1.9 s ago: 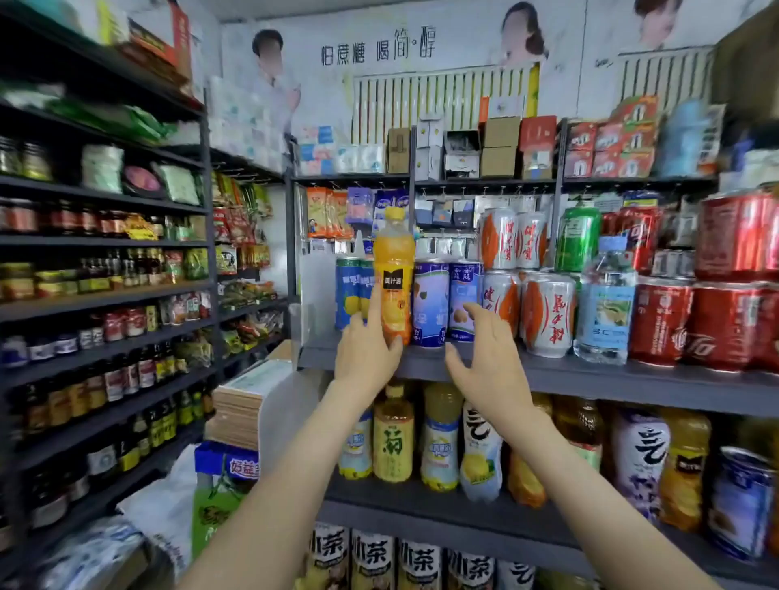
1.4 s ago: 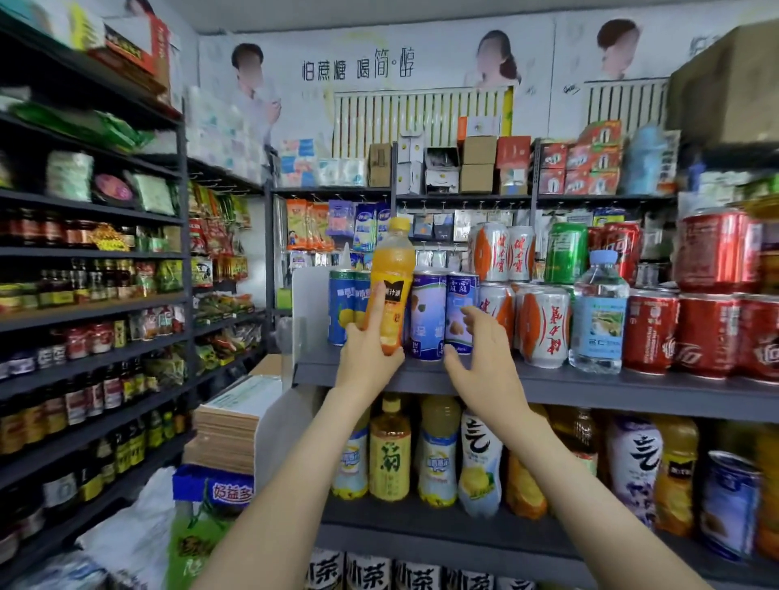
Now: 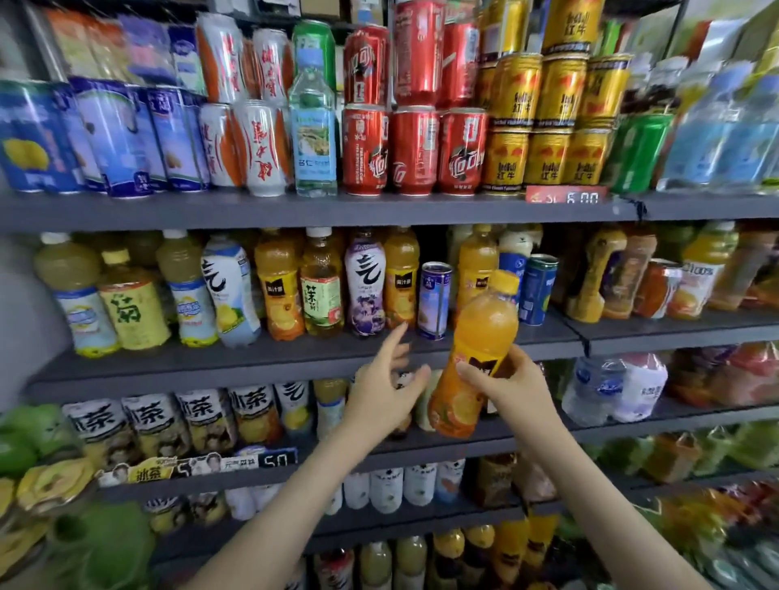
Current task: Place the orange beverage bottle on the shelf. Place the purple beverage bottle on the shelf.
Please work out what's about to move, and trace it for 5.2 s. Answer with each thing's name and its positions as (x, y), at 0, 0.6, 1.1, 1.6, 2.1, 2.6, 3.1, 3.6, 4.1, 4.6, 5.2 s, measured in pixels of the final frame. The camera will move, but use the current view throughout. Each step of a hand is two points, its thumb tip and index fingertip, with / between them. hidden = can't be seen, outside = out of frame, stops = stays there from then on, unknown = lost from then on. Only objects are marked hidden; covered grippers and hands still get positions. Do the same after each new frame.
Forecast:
orange juice bottle with yellow cap: (475, 355) (445, 297) (390, 293) (366, 284) (352, 275) stops
purple and white grape soda bottle: (365, 286) (366, 270) (319, 285) (298, 290) (363, 320) (588, 356) outside outside (704, 399) (627, 423) (540, 418)
left hand: (432, 365)/(408, 315) (384, 297)/(343, 282) (346, 313)/(318, 289) (326, 321)/(298, 291) (376, 359)/(350, 320) (601, 400)/(574, 327) outside (731, 405)/(735, 362) (674, 440)/(666, 396) (562, 460)/(527, 421) (500, 425)/(483, 386)
right hand: (456, 361)/(470, 345) (425, 308)/(445, 297) (374, 299)/(391, 285) (362, 316)/(382, 291) (357, 348)/(368, 314) (585, 361)/(600, 336) outside outside (711, 411)/(702, 384) (630, 438)/(623, 408) (532, 431)/(544, 403)

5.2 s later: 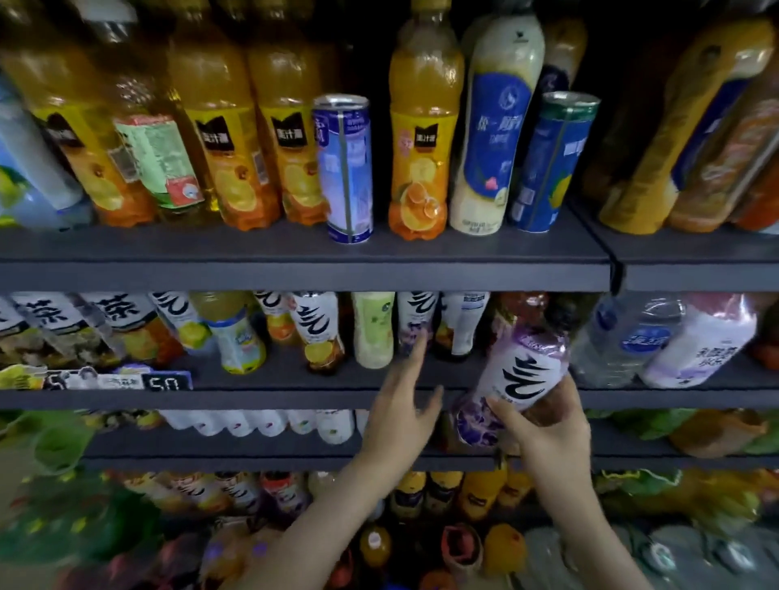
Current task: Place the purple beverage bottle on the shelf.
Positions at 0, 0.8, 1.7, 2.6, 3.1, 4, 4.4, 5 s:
purple and white grape soda bottle: (511, 380) (563, 365) (472, 317) (476, 330) (457, 301) (380, 372) (385, 368) (468, 357)
dark soda bottle with white label: (461, 322) (477, 309) (354, 388) (497, 410) (586, 394) (463, 310) (461, 310) (458, 319)
left hand: (444, 383)/(423, 323) (486, 344)/(447, 314) (395, 414)/(356, 381) (422, 439)/(414, 404) (480, 329)/(430, 308) (408, 414)/(377, 378) (410, 407)/(379, 369) (389, 345)/(357, 318)
right hand: (489, 400)/(522, 359) (522, 392)/(560, 366) (455, 344)/(479, 311) (464, 446)/(486, 404) (542, 410)/(579, 385) (432, 350)/(477, 318) (443, 342)/(480, 313) (451, 373)/(463, 353)

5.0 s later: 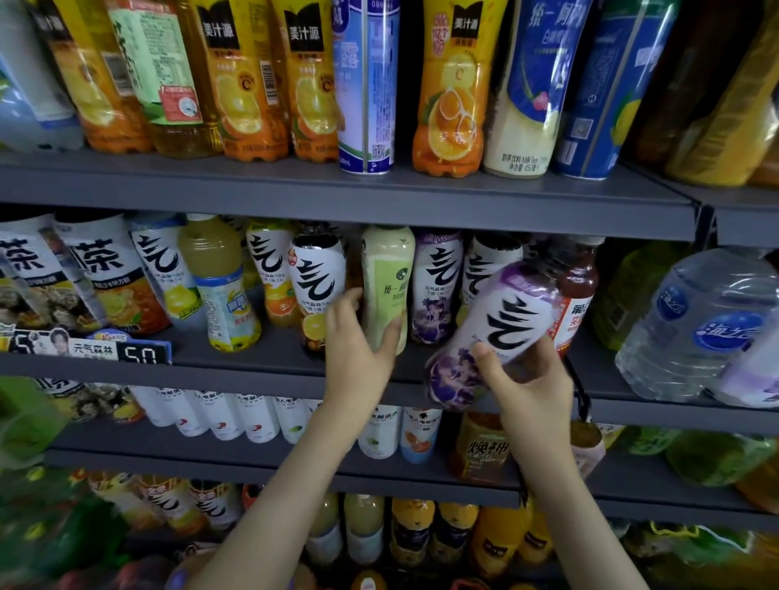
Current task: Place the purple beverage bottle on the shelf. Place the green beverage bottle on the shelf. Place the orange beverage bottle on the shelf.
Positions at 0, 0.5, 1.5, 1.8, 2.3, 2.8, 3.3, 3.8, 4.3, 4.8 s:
purple and white grape soda bottle: (499, 331) (486, 337) (389, 289) (382, 302) stops
pale green drink bottle with white cap: (387, 287) (371, 313) (288, 355) (283, 333) (498, 132) outside (689, 3) (544, 19) (465, 53) (461, 42)
orange juice bottle with yellow cap: (455, 83) (455, 83) (455, 83) (455, 83) (455, 83) (455, 83) (457, 54) (360, 36) (258, 26) (154, 70)
left hand: (401, 318)/(365, 287) (402, 344)/(363, 318) (307, 392)/(294, 350) (305, 383)/(292, 326) (543, 215)/(508, 114) (498, 40)/outside (499, 95)/(408, 50) (412, 61)/(346, 42) (273, 71)/(250, 7) (121, 113)/(135, 32)
right hand: (477, 348)/(493, 325) (464, 351)/(486, 324) (380, 330)/(406, 304) (331, 319)/(349, 302) (469, 184)/(477, 147) (751, 31)/(753, 12) (648, 42)/(678, 10) (519, 34)/(552, 23) (444, 81)/(501, 44) outside/(109, 9)

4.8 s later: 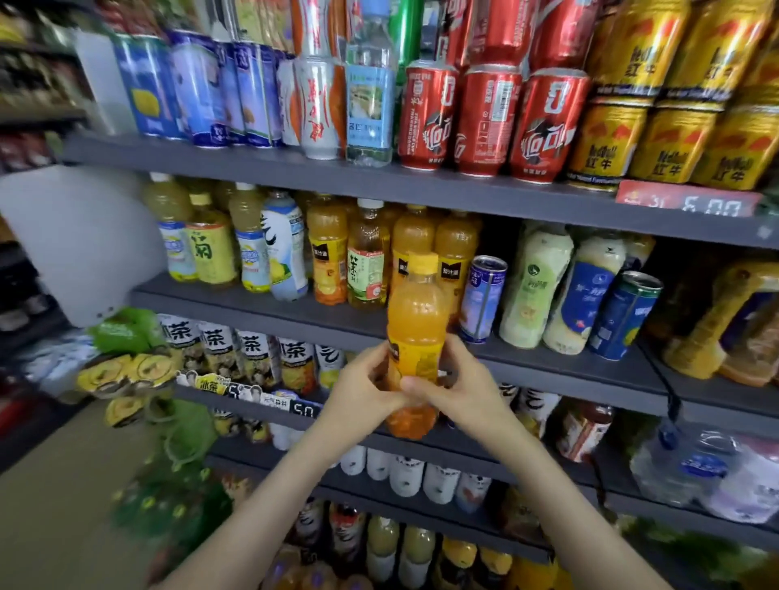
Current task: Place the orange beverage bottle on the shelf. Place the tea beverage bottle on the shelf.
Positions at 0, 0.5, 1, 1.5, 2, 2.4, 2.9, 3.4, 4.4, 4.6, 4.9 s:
orange juice bottle with yellow cap: (416, 347) (313, 308) (312, 265) (327, 273) (360, 268) (412, 285) (403, 280) (367, 263) (364, 252) stops
jasmine tea bottle with green label: (366, 255) (366, 255) (366, 255) (366, 255) (366, 255) (371, 245) (361, 257) (276, 265) (331, 306) (404, 349) (656, 487)
left hand: (431, 394)/(424, 350) (303, 348)/(293, 295) (271, 269)/(261, 242) (299, 266)/(266, 250) (319, 280)/(288, 250) (376, 261)/(344, 224) (370, 269)/(337, 235) (281, 270)/(259, 230) (321, 318)/(315, 257) (387, 374)/(389, 279) (691, 560)/(672, 403)
right hand: (399, 375)/(414, 339) (286, 336)/(304, 308) (285, 284)/(303, 269) (302, 291)/(326, 272) (334, 282)/(359, 272) (387, 301)/(409, 290) (378, 298)/(401, 285) (345, 282)/(390, 257) (299, 295)/(350, 281) (395, 331)/(415, 320) (671, 471)/(743, 456)

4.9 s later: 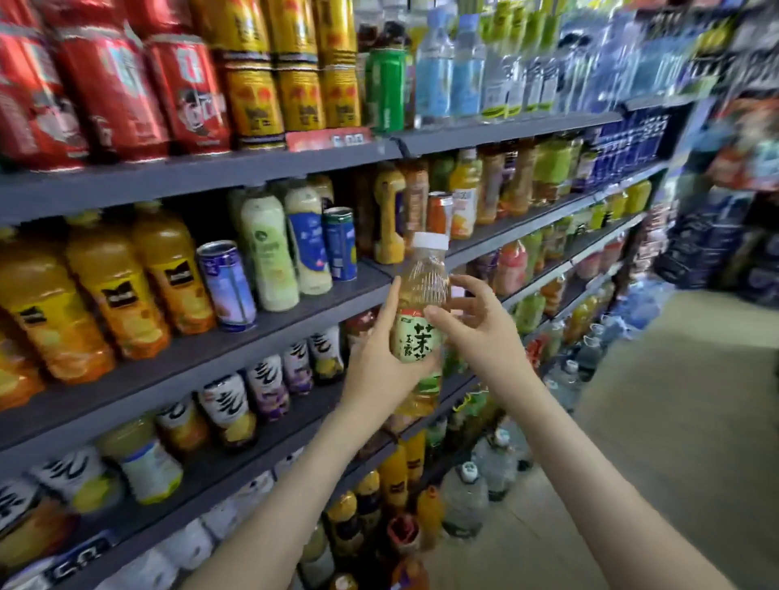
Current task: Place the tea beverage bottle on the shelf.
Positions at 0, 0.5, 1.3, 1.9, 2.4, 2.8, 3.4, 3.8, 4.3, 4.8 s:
jasmine tea bottle with green label: (420, 326) (597, 226) (738, 179) (733, 168) (711, 174) (713, 175) (711, 177) (703, 190) (669, 199) (652, 196)
left hand: (452, 347)/(400, 269) (575, 280)/(564, 224) (707, 203)/(716, 175) (683, 193)/(675, 180) (678, 197)/(664, 189) (702, 192)/(676, 188) (702, 190)/(683, 190) (706, 198)/(685, 196) (663, 210)/(650, 207) (626, 208)/(615, 204)
right hand: (420, 307)/(440, 278) (557, 251)/(580, 232) (721, 186)/(723, 186) (718, 178)/(726, 172) (693, 182)/(691, 179) (693, 185)/(690, 179) (700, 179)/(689, 182) (694, 195)/(678, 198) (665, 199)/(654, 201) (649, 201)/(648, 198)

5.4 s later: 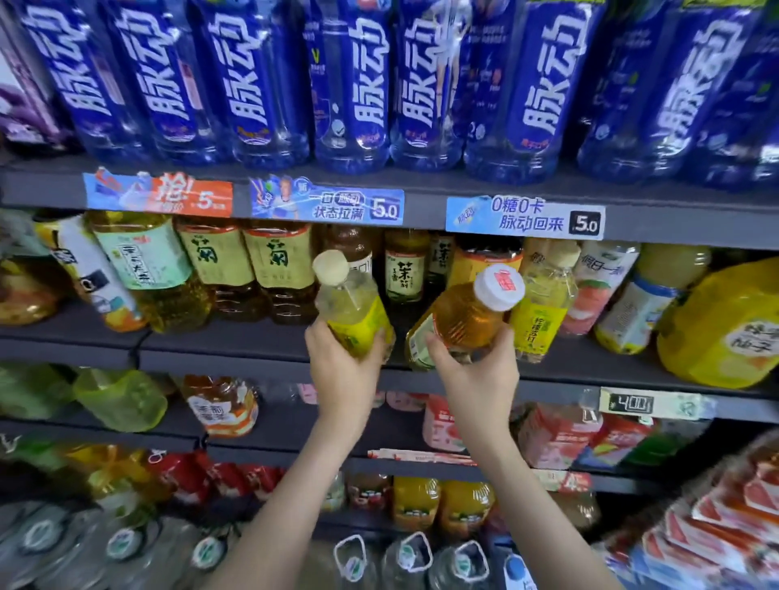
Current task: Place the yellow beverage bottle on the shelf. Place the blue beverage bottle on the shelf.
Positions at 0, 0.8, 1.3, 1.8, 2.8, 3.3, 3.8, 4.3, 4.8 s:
jasmine tea bottle with green label: (460, 321) (394, 304) (394, 304) (394, 304) (394, 304) (394, 304) hidden hidden hidden
yellow-label lemon soda bottle: (354, 310) (279, 325) outside hidden outside hidden hidden hidden hidden
left hand: (382, 332)/(338, 315) (266, 353)/(204, 324) unknown
right hand: (428, 333)/(468, 318) (237, 330)/(289, 318) unknown

